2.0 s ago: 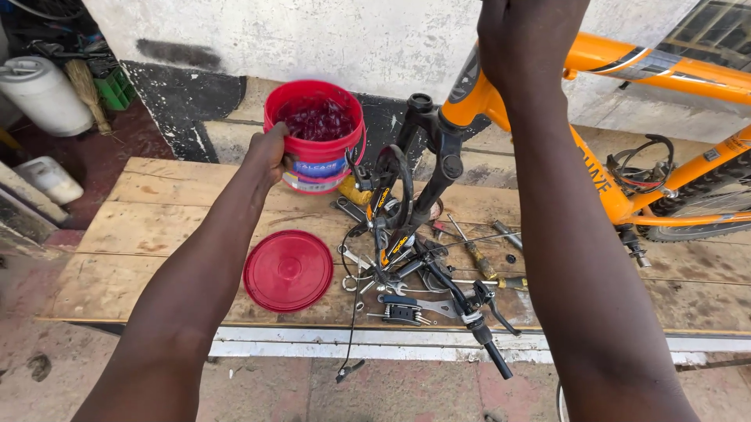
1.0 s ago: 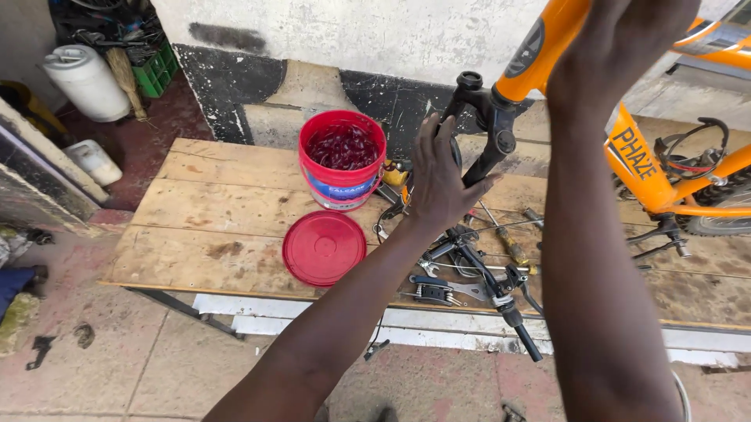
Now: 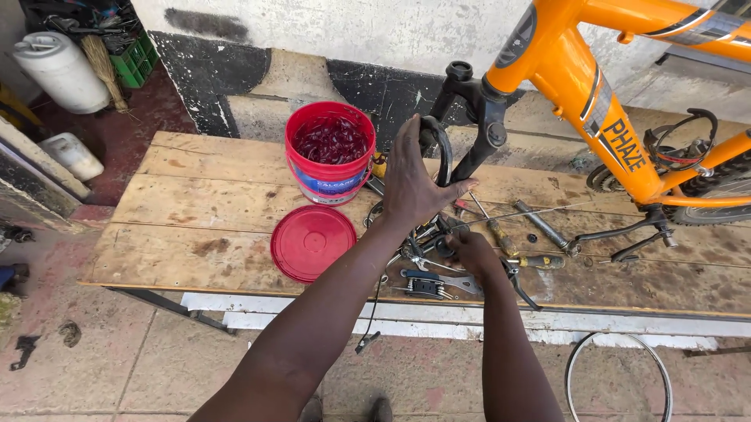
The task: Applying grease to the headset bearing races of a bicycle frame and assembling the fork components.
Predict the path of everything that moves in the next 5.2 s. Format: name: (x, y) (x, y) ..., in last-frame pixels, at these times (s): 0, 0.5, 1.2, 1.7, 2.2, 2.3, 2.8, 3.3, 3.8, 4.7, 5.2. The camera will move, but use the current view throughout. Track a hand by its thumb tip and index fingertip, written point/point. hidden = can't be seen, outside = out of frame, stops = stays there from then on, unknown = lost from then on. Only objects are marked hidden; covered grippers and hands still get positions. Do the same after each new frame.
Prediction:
red grease bucket: (330, 152) (330, 152) (330, 152) (330, 152) (327, 145) (327, 145) (327, 145) (337, 144) (349, 134) stops
orange bicycle frame: (618, 138) (618, 138) (618, 138) (618, 138) (618, 138) (618, 138) (618, 138) (618, 138) (618, 138) (640, 137) (621, 127)
black suspension fork: (462, 143) (458, 143) (467, 128) (468, 139) (468, 139) (468, 139) (468, 139) (468, 139) (453, 164) (474, 167) (483, 147)
small black headset ring: (447, 245) (434, 263) stops
left hand: (477, 181)/(417, 113) (470, 182)/(411, 113) (443, 205)/(401, 131) (335, 149)/(303, 135) (333, 149)/(307, 140) (333, 148)/(307, 139) (330, 146)/(307, 137) (326, 140)/(308, 130) (521, 116)/(507, 50) (531, 126)/(505, 55) (472, 68)/(474, 21)
right hand: (448, 236)/(446, 243) (521, 181)/(508, 179) (356, 101)/(349, 98) (370, 174)/(362, 145) (380, 174)/(362, 146) (379, 174)/(357, 145) (376, 173)/(356, 150) (395, 123)/(386, 77) (576, 49)/outside outside outside

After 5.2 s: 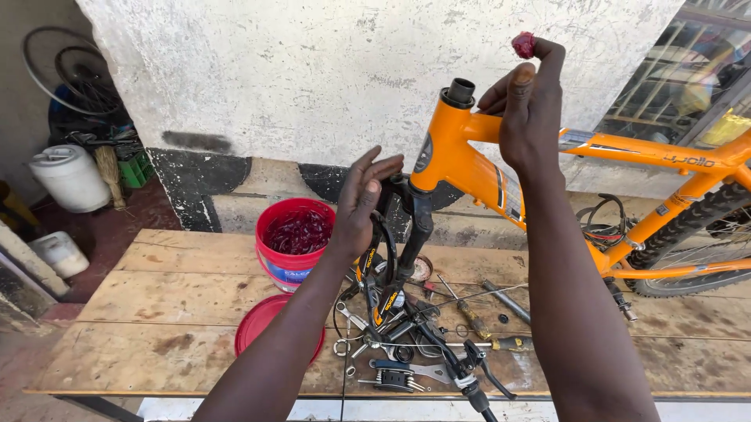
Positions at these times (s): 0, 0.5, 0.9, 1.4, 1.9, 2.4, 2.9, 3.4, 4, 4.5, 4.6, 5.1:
orange bicycle frame: (540, 217) (540, 215) (552, 223) (551, 222) (553, 226) (552, 220) stops
black suspension fork: (397, 244) (394, 241) (414, 236) stops
left hand: (375, 184)/(380, 149) (403, 164)/(413, 172) (449, 128)/(444, 115) (461, 115)/(455, 124) (465, 130)/(450, 145) (475, 100)/(460, 130) stops
right hand: (523, 74)/(515, 50) (500, 79)/(512, 54) (502, 83)/(514, 60) (501, 77)/(515, 55) (497, 79)/(515, 58) (500, 189)/(501, 170) (448, 208)/(442, 191) (457, 207)/(447, 188) (453, 224)/(422, 201) (440, 208)/(417, 187) (426, 220)/(415, 191) (411, 200)/(411, 174)

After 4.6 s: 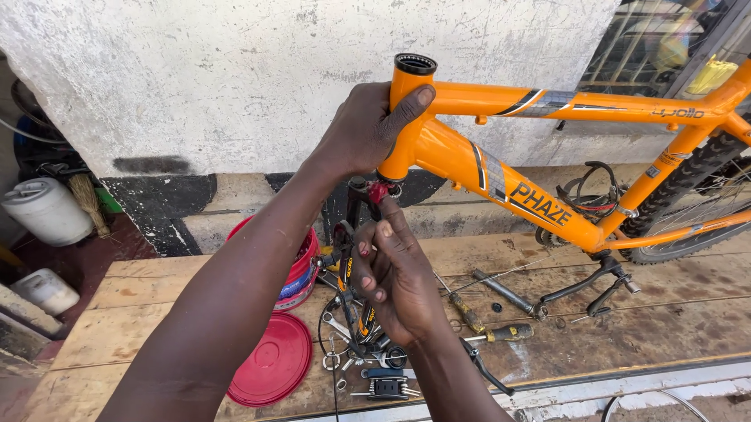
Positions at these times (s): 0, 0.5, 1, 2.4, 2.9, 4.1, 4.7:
left hand: (424, 92)/(415, 124) (422, 91)/(413, 123) (423, 91)/(417, 121) (432, 95)/(401, 130) (432, 100)/(388, 130) (432, 96)/(389, 119) (436, 98)/(410, 127)
right hand: (385, 227)/(373, 194) (366, 207)/(369, 175) (441, 218)/(439, 187) (395, 250)/(402, 208) (365, 194)/(363, 179) (427, 232)/(495, 222) (468, 58)/outside

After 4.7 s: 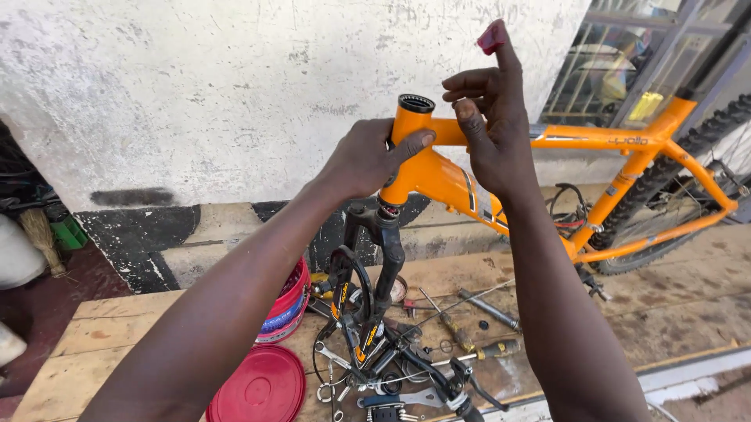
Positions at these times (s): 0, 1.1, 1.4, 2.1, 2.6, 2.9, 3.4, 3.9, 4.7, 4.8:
black suspension fork: (373, 270) (386, 252) (383, 250) (381, 244) (389, 255) (391, 259) (392, 256) (393, 280) stops
left hand: (432, 135)/(406, 159) (406, 256)/(378, 246) (401, 252)/(374, 245) (397, 246)/(373, 241) (410, 257)/(380, 241) (409, 258)/(380, 239) (414, 257)/(380, 237) (436, 186)/(409, 191) (433, 167)/(408, 173) (433, 167)/(408, 173)
right hand: (463, 103)/(498, 31) (402, 146)/(464, 67) (405, 129)/(462, 54) (396, 135)/(454, 62) (434, 147)/(452, 68) (441, 147)/(461, 76) (420, 146)/(470, 76) (419, 145)/(467, 69) (485, 149)/(457, 111) (463, 153)/(443, 103)

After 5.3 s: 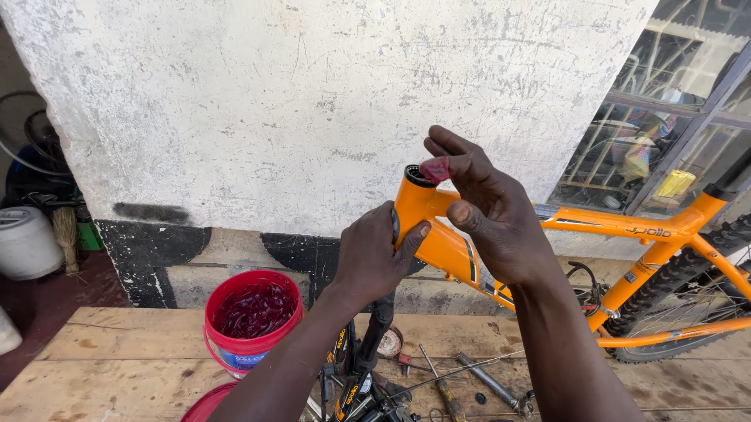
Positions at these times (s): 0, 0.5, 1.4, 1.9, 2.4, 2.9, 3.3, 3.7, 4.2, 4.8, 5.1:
right hand: (455, 211)/(426, 175) (423, 208)/(414, 155) (526, 195)/(448, 176) (533, 159)/(445, 177) (490, 157)/(408, 153) (502, 143)/(407, 162) (535, 130)/(427, 153) (500, 162)/(395, 169) (541, 142)/(434, 168) (582, 164)/(449, 179) (564, 177)/(446, 184)

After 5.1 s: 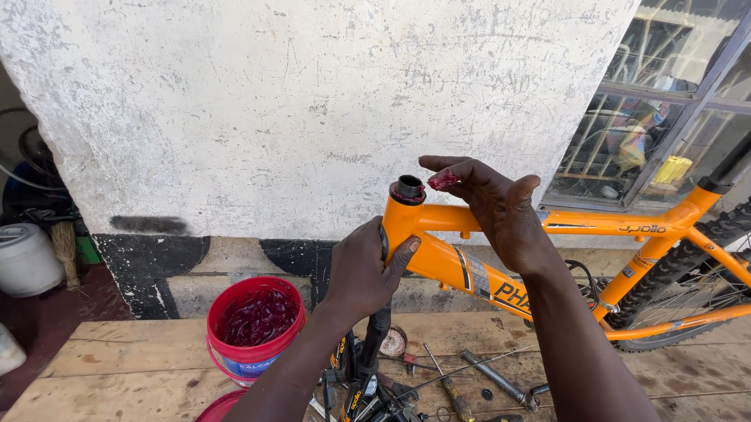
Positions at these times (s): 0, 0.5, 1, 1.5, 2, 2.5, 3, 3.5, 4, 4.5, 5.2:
orange bicycle frame: (510, 293) (518, 295) (515, 297) (521, 286) (519, 288) (514, 295) (507, 293) (509, 308) (498, 311) stops
black suspension fork: (366, 341) (366, 341) (366, 341) (374, 321) (373, 321) (369, 319) (369, 319) (364, 329) (352, 333) (354, 333) (357, 320)
left hand: (416, 239)/(400, 234) (418, 239)/(402, 235) (400, 282)/(364, 236) (394, 339)/(360, 285) (394, 337)/(359, 287) (395, 335)/(358, 266) (389, 342)/(359, 267) (388, 349)/(357, 274) (381, 355)/(352, 275) (383, 355)/(354, 275) (374, 331)/(345, 274)
right hand: (548, 173)/(434, 184) (509, 206)/(430, 182) (425, 234)/(471, 160) (434, 227)/(504, 134) (432, 229)/(498, 141) (419, 240)/(478, 150) (429, 241)/(490, 155) (467, 249)/(524, 183) (427, 272)/(447, 208) (409, 260)/(424, 206) (231, 365)/(245, 304)

